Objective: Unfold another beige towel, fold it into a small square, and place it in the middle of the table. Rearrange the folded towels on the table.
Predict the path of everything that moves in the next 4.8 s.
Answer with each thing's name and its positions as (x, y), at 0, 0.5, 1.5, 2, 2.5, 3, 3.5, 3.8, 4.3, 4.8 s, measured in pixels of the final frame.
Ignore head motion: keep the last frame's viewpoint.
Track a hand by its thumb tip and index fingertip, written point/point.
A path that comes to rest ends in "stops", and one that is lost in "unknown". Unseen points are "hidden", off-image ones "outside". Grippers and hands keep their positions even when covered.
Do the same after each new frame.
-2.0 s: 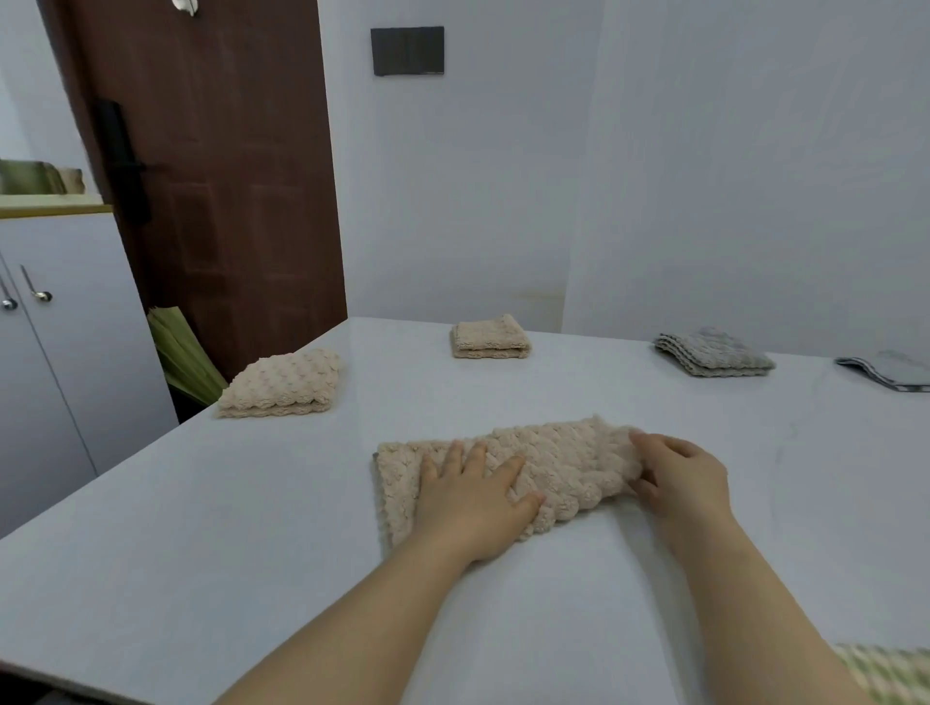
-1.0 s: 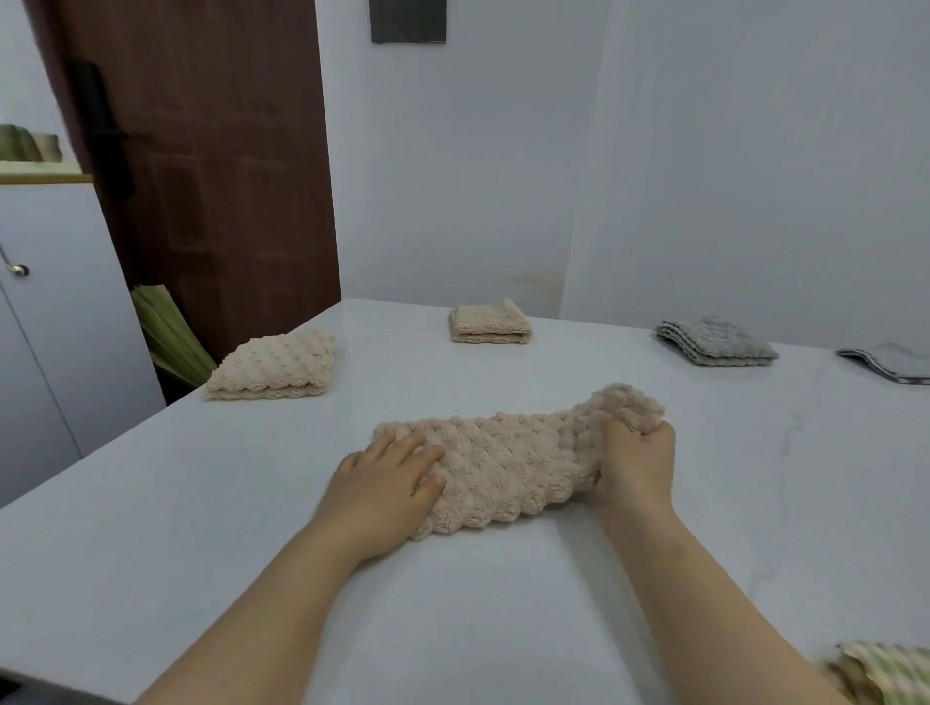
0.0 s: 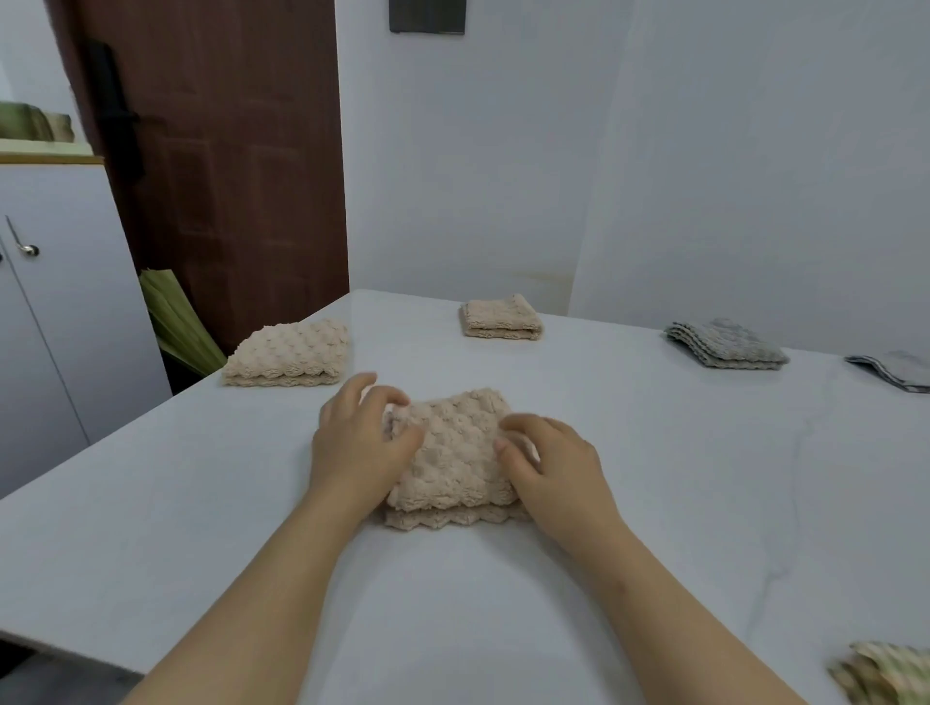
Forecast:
beige textured towel: (453, 456) (459, 459) (458, 504) (434, 566) (416, 598) stops
green checkered towel: (886, 676) (886, 676) (886, 676) (886, 676) (886, 676) (886, 676) (886, 676) (886, 676) (886, 676) outside
left hand: (426, 420)/(417, 409) (458, 457)/(460, 428) (406, 505)/(400, 508) (369, 558)/(341, 576) (347, 589)/(326, 585) (331, 616)/(363, 546) (337, 579)/(348, 508) (335, 586)/(345, 509) (517, 492)/(540, 494) (903, 645)/(875, 630)
right hand: (499, 431)/(492, 416) (490, 446)/(475, 435) (499, 499)/(498, 504) (476, 568)/(487, 560) (469, 599)/(497, 594) (471, 638)/(493, 577) (489, 606)/(503, 649) (489, 598)/(510, 615) (649, 567)/(640, 558) outside

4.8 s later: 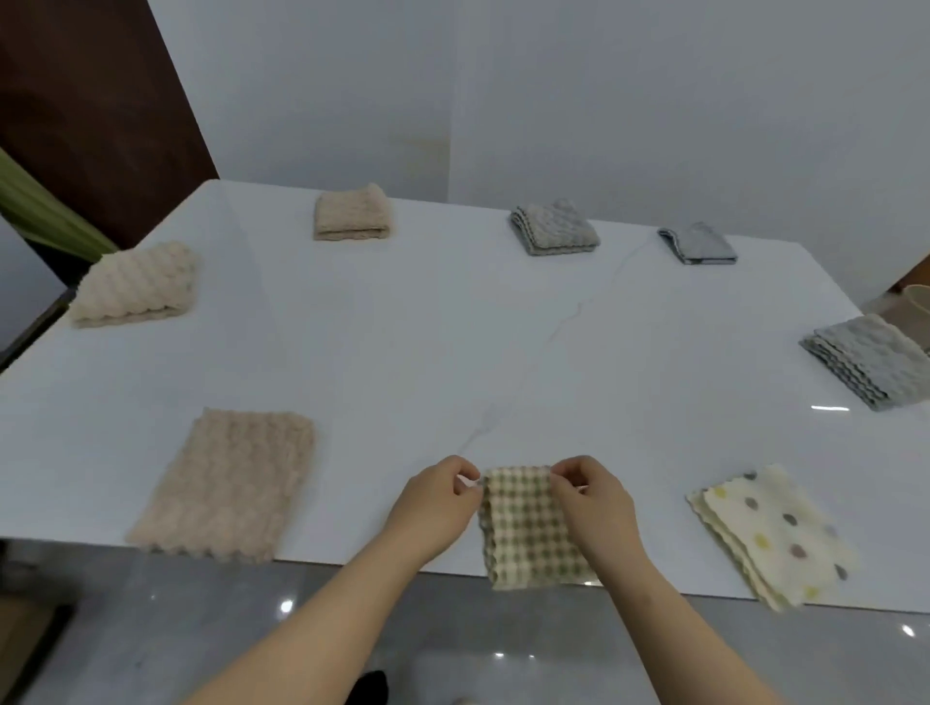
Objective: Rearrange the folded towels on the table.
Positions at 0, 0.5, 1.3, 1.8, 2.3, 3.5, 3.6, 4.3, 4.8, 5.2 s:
cream polka-dot towel: (775, 535) (775, 535) (775, 535) (775, 535) (737, 537) (751, 538) (738, 538) (769, 542) stops
left hand: (479, 477)/(483, 468) (499, 511)/(492, 484) (495, 511)/(492, 498) (561, 458)/(565, 448) (703, 494)/(681, 479) (809, 546)/(742, 499) (775, 549)/(725, 523) (777, 505)/(749, 466) (825, 456)/(797, 430) (902, 441)/(863, 423)
right hand: (558, 474)/(547, 470) (579, 515)/(579, 482) (571, 519)/(577, 495) (630, 481)/(626, 476) (805, 493)/(789, 474) (825, 543)/(787, 516) (813, 554)/(781, 532) (818, 507)/(798, 478) (853, 450)/(829, 434) (901, 425)/(868, 415)

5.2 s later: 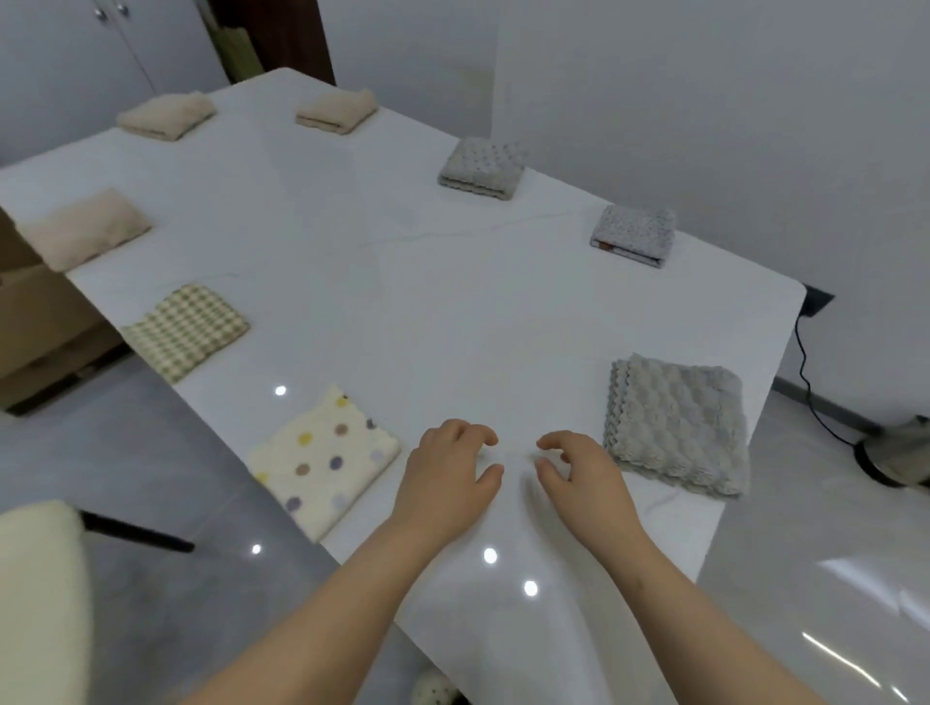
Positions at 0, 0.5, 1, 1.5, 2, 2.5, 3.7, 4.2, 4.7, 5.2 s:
gray textured towel: (677, 423) (675, 421) (636, 432) (651, 424) (665, 427) (669, 431) (673, 431) (683, 425) stops
left hand: (498, 453)/(496, 424) (604, 425)/(602, 403) (630, 426)/(589, 410) (630, 429)/(630, 437) (674, 443)/(675, 459) (676, 457)/(695, 479) (682, 450)/(632, 414) (682, 420)/(620, 392) (717, 302)/(689, 286) (745, 245)/(718, 238)
right hand: (540, 453)/(533, 432) (708, 408)/(710, 382) (677, 421)/(654, 375) (688, 391)/(664, 357) (705, 399)/(669, 364) (710, 404)/(668, 368) (698, 397)/(654, 354) (699, 379)/(669, 340) (724, 277)/(713, 279) (741, 226)/(739, 230)

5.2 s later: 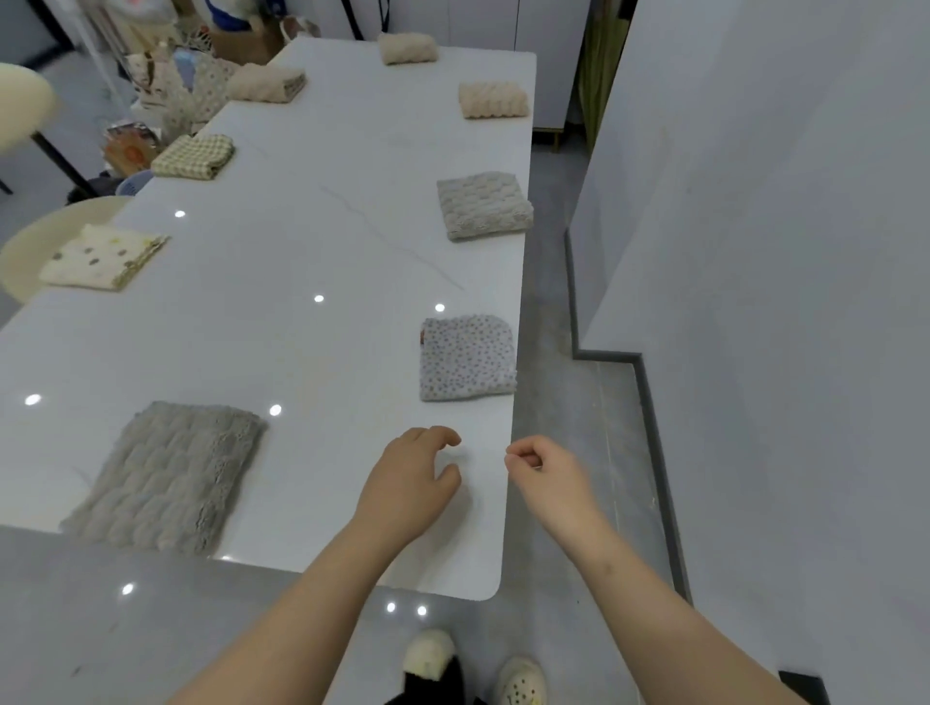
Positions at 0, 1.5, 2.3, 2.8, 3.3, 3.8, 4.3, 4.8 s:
gray speckled towel: (468, 356) (455, 333) (481, 304) (479, 301) (484, 296) stops
left hand: (450, 456)/(458, 427) (413, 344)/(386, 337) (458, 334)/(475, 337) (469, 331)/(484, 333) (485, 325)/(497, 335) (499, 333)/(492, 339) (484, 328)/(455, 344) (452, 271)/(433, 274)
right hand: (509, 451)/(501, 451) (467, 303)/(455, 284) (485, 288)/(455, 269) (482, 280)/(455, 271) (492, 280)/(470, 274) (493, 281)/(472, 273) (490, 281)/(465, 275) (470, 236)/(461, 230)

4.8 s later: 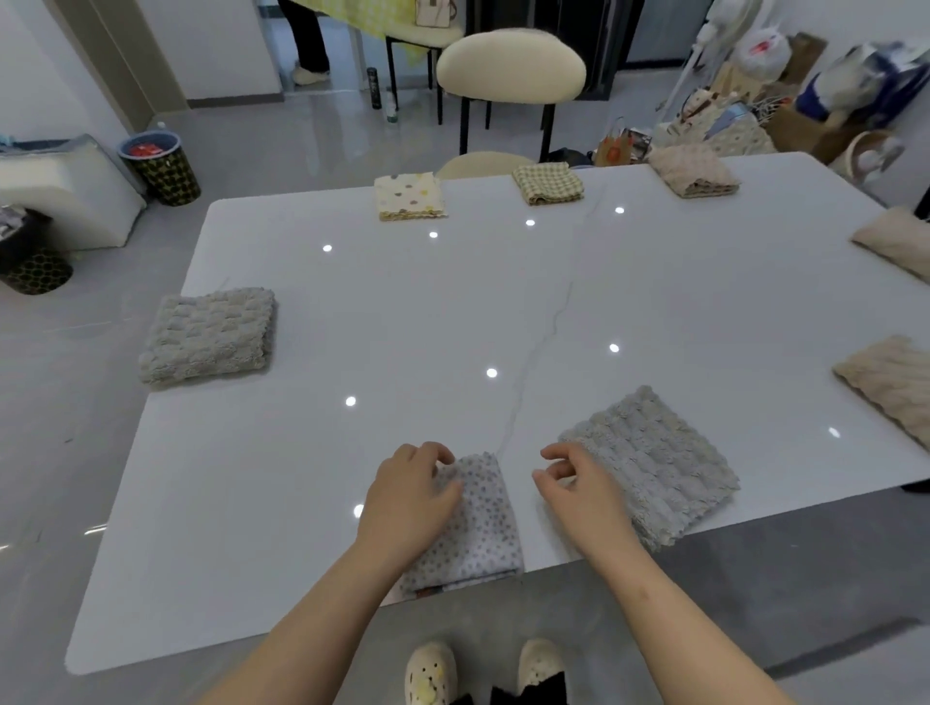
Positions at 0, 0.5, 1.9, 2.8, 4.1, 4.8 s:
gray textured towel: (651, 464) (640, 468) (656, 410) (679, 452) (696, 458) (696, 458)
left hand: (456, 464)/(453, 442) (594, 428)/(583, 410) (639, 424)/(616, 409) (651, 484)/(646, 476) (689, 396)/(672, 372) (837, 345)/(822, 340)
right hand: (534, 464)/(536, 448) (661, 413)/(647, 408) (698, 416)/(698, 376) (725, 466)/(736, 458) (738, 402)/(731, 389) (866, 338)/(855, 337)

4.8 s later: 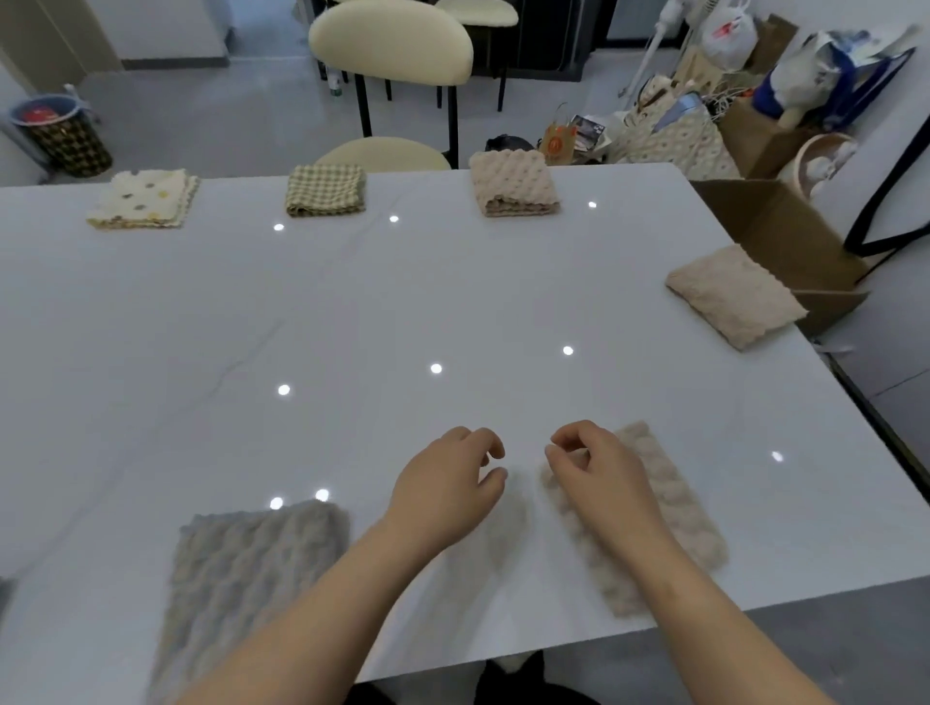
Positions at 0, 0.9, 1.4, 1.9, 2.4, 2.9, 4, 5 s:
beige textured towel: (639, 516) (584, 436) (609, 453) (617, 486) (625, 534) (626, 543) (632, 523) (632, 523)
left hand: (502, 453)/(504, 438) (558, 445)/(555, 458) (553, 450)/(543, 430) (577, 503)/(563, 456) (587, 557)/(589, 537) (591, 565)/(590, 546) (720, 359)/(704, 329) (833, 335)/(796, 321)
right hand: (552, 443)/(547, 438) (645, 437)/(640, 440) (632, 466)/(631, 423) (651, 492)/(656, 435) (668, 541)/(660, 473) (667, 547)/(658, 474) (735, 377)/(720, 344) (859, 323)/(820, 307)

